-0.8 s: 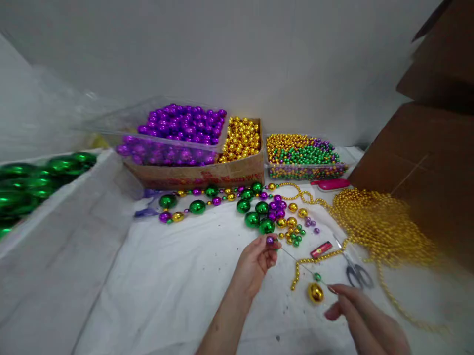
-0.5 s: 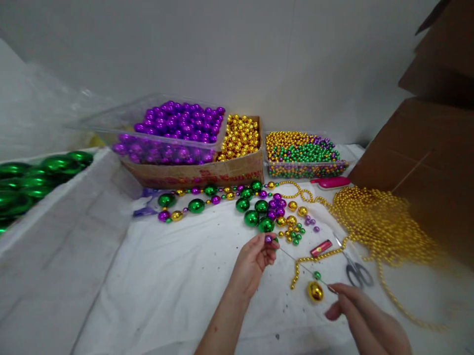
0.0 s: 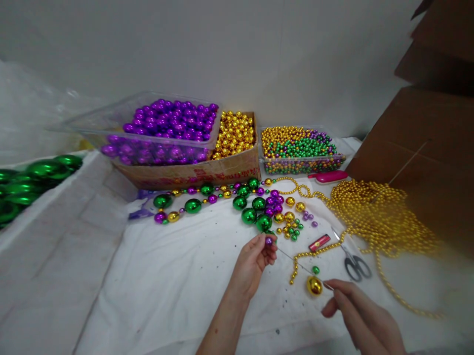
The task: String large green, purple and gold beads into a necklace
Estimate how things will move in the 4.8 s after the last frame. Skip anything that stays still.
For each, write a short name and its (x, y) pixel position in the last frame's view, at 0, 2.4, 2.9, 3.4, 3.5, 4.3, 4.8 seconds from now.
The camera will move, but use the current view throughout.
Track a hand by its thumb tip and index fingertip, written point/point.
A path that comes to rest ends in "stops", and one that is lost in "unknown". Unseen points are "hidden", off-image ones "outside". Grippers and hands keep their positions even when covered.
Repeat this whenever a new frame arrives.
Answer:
long beading needle: (300, 264) (467, 149) (444, 160) (427, 168) (424, 169) (302, 248) (305, 251)
gold necklace strand with large beads: (304, 262) (304, 262) (304, 262) (293, 275) (292, 277) (301, 276) (302, 277)
small purple bead: (269, 241) (289, 270) (289, 270) (280, 313) (276, 314) (274, 290) (277, 299)
right hand: (334, 290)/(323, 286) (398, 234)/(383, 232) unknown

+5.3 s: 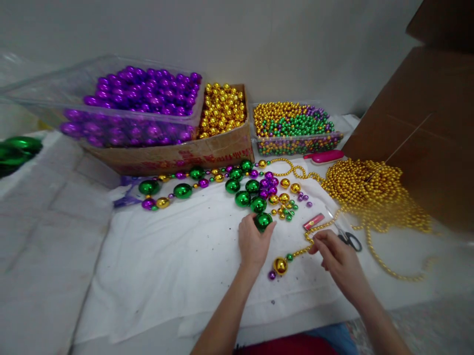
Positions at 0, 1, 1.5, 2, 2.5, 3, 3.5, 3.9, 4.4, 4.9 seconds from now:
long beading needle: (296, 240) (274, 251) (269, 254) (262, 255) (256, 250) (222, 223) (231, 226) (269, 225) (280, 233) (271, 243)
large green bead: (263, 222) (247, 232) (249, 234) (249, 234) (252, 234) (248, 257) (271, 258) stops
left hand: (273, 223)/(259, 216) (237, 227)/(248, 229) (238, 228)/(250, 231) (239, 229)/(251, 232) (241, 228)/(252, 232) (229, 224)/(238, 224) (237, 226)/(246, 219) (279, 218)/(283, 214) (250, 230)/(250, 224) (247, 235)/(248, 232)
right hand: (318, 241)/(315, 241) (307, 271)/(298, 263) (295, 276)/(286, 274) (280, 277)/(267, 272) (262, 262)/(254, 263) (262, 259)/(262, 233) (282, 228)/(275, 229) (314, 230)/(306, 232) (321, 241)/(320, 240) (308, 256)/(305, 252)

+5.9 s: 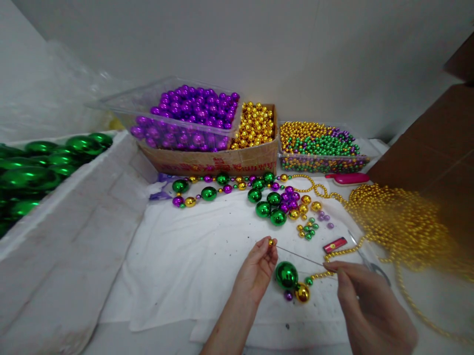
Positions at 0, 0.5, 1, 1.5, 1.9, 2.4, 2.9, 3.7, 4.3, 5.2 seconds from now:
long beading needle: (301, 256) (287, 251) (270, 230) (324, 237) (335, 222) (327, 240) (336, 246) (310, 261) (300, 264) (289, 274)
small gold bead: (271, 242) (279, 246) (297, 254) (320, 264) stops
large purple bead: hidden hidden hidden hidden hidden (287, 206) (285, 206) (268, 243) (274, 246) (270, 248)
left hand: (268, 244)/(268, 240) (277, 246)/(275, 241) (286, 243)/(287, 245) (298, 235)/(298, 228) (288, 215)/(289, 211) (290, 212)/(292, 208) (290, 212)/(290, 203) (261, 240)/(272, 240) (267, 246)/(276, 241) (264, 242)/(274, 245)
right hand: (341, 275)/(334, 269) (309, 270)/(303, 265) (294, 253)/(289, 254) (361, 243)/(358, 250) (375, 244)/(371, 250) (378, 251)/(375, 256) (390, 255)/(385, 263) (367, 284)/(361, 277) (339, 295)/(327, 281) (308, 305)/(297, 298)

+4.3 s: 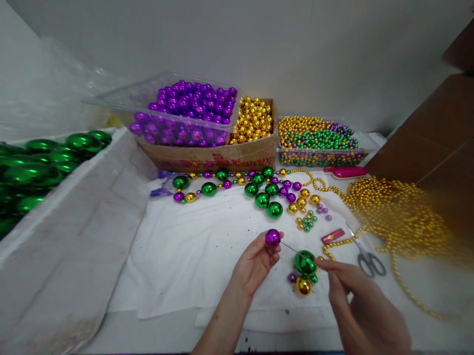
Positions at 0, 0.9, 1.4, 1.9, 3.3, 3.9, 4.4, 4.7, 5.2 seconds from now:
long beading needle: (296, 251) (286, 260) (290, 255) (290, 254) (272, 206) (389, 163) (363, 178) (353, 211) (344, 226)
large purple bead: (273, 238) (269, 240) (271, 241) (269, 240) (301, 241) (330, 255) stops
left hand: (266, 237)/(274, 233) (263, 234)/(273, 236) (266, 236)/(275, 238) (267, 237)/(273, 237) (278, 207)/(286, 206) unknown
right hand: (333, 278)/(322, 266) (303, 288)/(293, 282) (305, 274)/(295, 269) (303, 275)/(293, 271) (299, 222)/(300, 230) (377, 221)/(377, 222) (380, 230)/(377, 227) (378, 231)/(379, 234) (389, 231)/(389, 241)

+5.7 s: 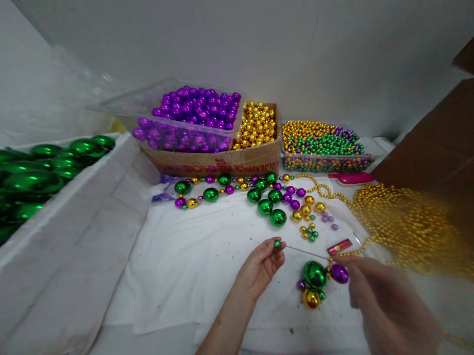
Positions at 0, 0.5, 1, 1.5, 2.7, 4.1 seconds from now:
long beading needle: (310, 253) (306, 257) (282, 242) (297, 215) (310, 266) (289, 252)
small green bead: (278, 245) (277, 247) (289, 246) (332, 256) stops
large gold bead: (297, 216) (297, 216) (297, 216) (297, 216) (278, 241) (279, 243)
left hand: (275, 244)/(278, 241) (275, 247)/(276, 241) (289, 242)/(289, 244) (318, 227)/(319, 228) (272, 237)/(279, 237) (274, 242)/(277, 236)
right hand: (351, 270)/(349, 265) (345, 276)/(344, 268) (300, 259)/(293, 247) (333, 239)/(329, 242) (358, 297)/(352, 299) (297, 262)/(291, 270)

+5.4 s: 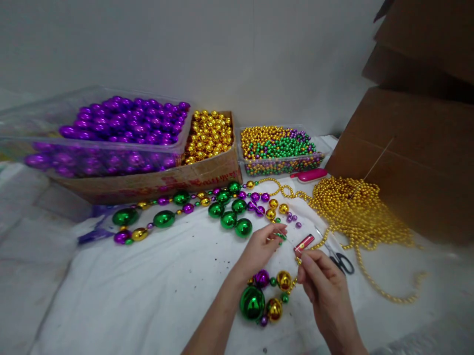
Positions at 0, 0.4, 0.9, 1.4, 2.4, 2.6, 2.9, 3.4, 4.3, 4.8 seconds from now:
long beading needle: (289, 243) (269, 244) (255, 260) (249, 276) (244, 294) (245, 293) (242, 291) (172, 251) (237, 166) (236, 205)
gold necklace strand with large beads: (276, 299) (279, 289) (264, 301) (236, 337) (237, 348) (241, 345) (242, 343) outside outside (231, 332)
small purple bead: (264, 320) (264, 320) (264, 320) (264, 320) (264, 320) (264, 320) (264, 320) (264, 320) (260, 318) (259, 307)
large green bead: (252, 303) (252, 303) (252, 303) (252, 303) (252, 303) (252, 303) (252, 303) (252, 303) (241, 314) (241, 309)
large purple bead: (261, 279) (261, 279) (261, 279) (261, 279) (261, 279) (261, 279) (261, 279) (252, 297) (210, 313) (210, 307)
small green bead: (273, 282) (273, 282) hidden hidden hidden hidden hidden hidden (217, 293) (211, 291)
large gold bead: (284, 280) (281, 278) (278, 274) (279, 297) (275, 303) (278, 299) (267, 298) (247, 295) (210, 287) hidden
small purple bead: (298, 225) (270, 235) (236, 248) (232, 259) (236, 266) (235, 268) (236, 268) (217, 273) (209, 269) (211, 269)
left hand: (283, 239)/(289, 227) (297, 231)/(301, 235) (235, 253)/(236, 244) (228, 260)/(234, 255) (232, 265)/(235, 266) (231, 265)/(234, 267) (233, 268)/(235, 262) (196, 256)/(212, 253) (215, 270)/(227, 257) (218, 265)/(224, 263)
right hand: (301, 258)/(295, 258) (299, 267)/(289, 258) (291, 287)/(279, 279) (301, 299)/(289, 280) (291, 336)/(274, 314) (290, 332)/(270, 310) (281, 325)/(258, 310) (252, 256)/(241, 236) (229, 208)/(229, 211) (250, 211)/(249, 215)

